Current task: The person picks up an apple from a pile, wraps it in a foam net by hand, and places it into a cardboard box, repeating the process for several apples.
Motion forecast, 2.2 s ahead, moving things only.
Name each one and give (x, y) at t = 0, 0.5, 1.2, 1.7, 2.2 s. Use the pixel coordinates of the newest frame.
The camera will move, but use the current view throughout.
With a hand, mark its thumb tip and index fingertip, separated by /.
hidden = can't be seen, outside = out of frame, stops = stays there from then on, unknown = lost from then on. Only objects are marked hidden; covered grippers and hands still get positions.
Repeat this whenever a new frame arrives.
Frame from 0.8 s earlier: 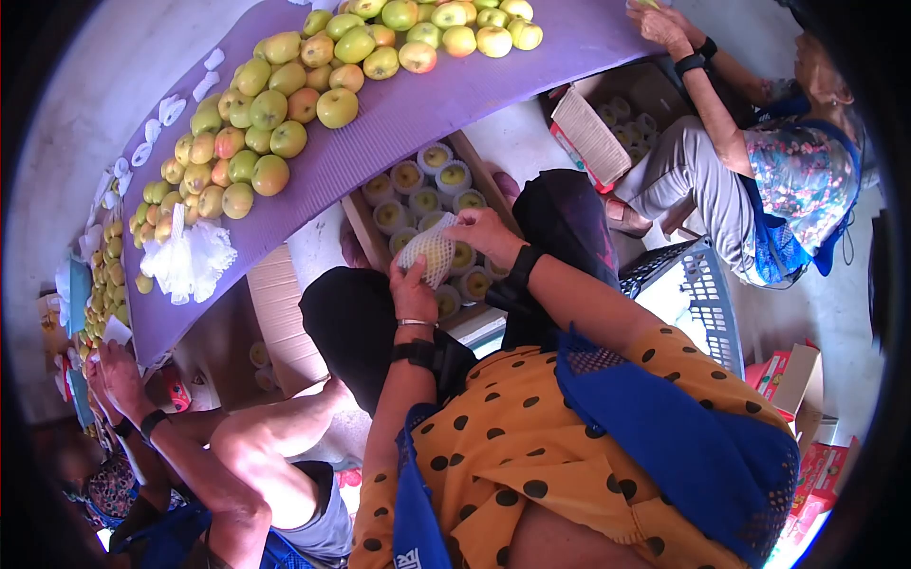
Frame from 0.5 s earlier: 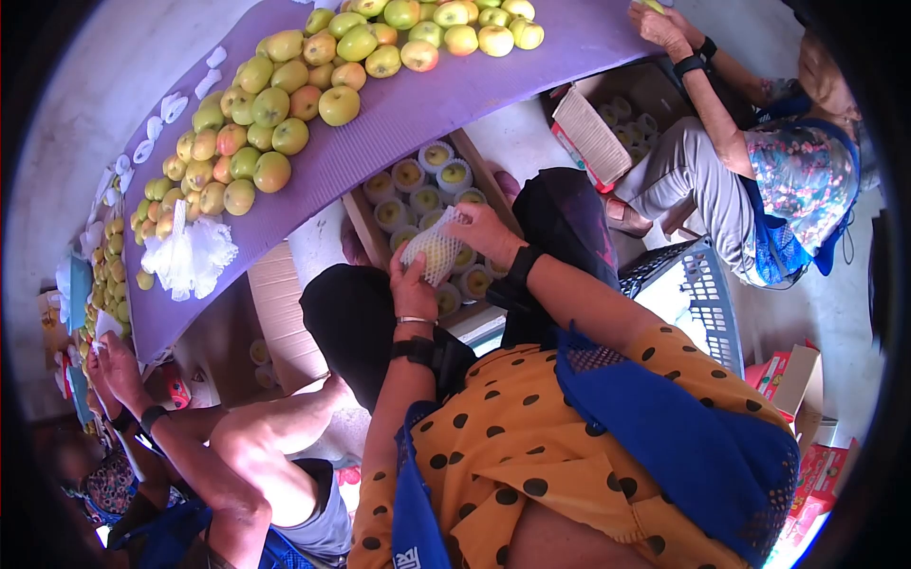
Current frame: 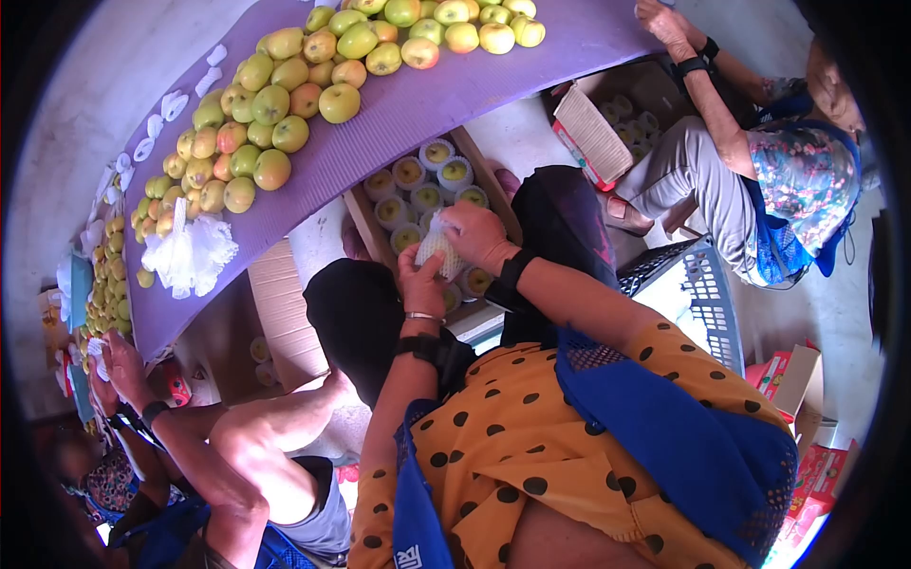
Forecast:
yellow-green apple: (437, 256) (429, 237) (430, 250) (430, 249) (414, 260)
white foam net sleeve: (436, 246) (424, 233) (428, 257) (429, 255) (416, 266)
left hand: (437, 254)/(422, 242) (406, 251)/(417, 231) (397, 250)/(417, 230) (390, 248)/(418, 228) (390, 256)/(408, 236)
right hand: (445, 225)/(445, 217) (431, 261)/(429, 257) (447, 233)/(437, 227) (451, 225)/(447, 231) (448, 260)/(448, 253)

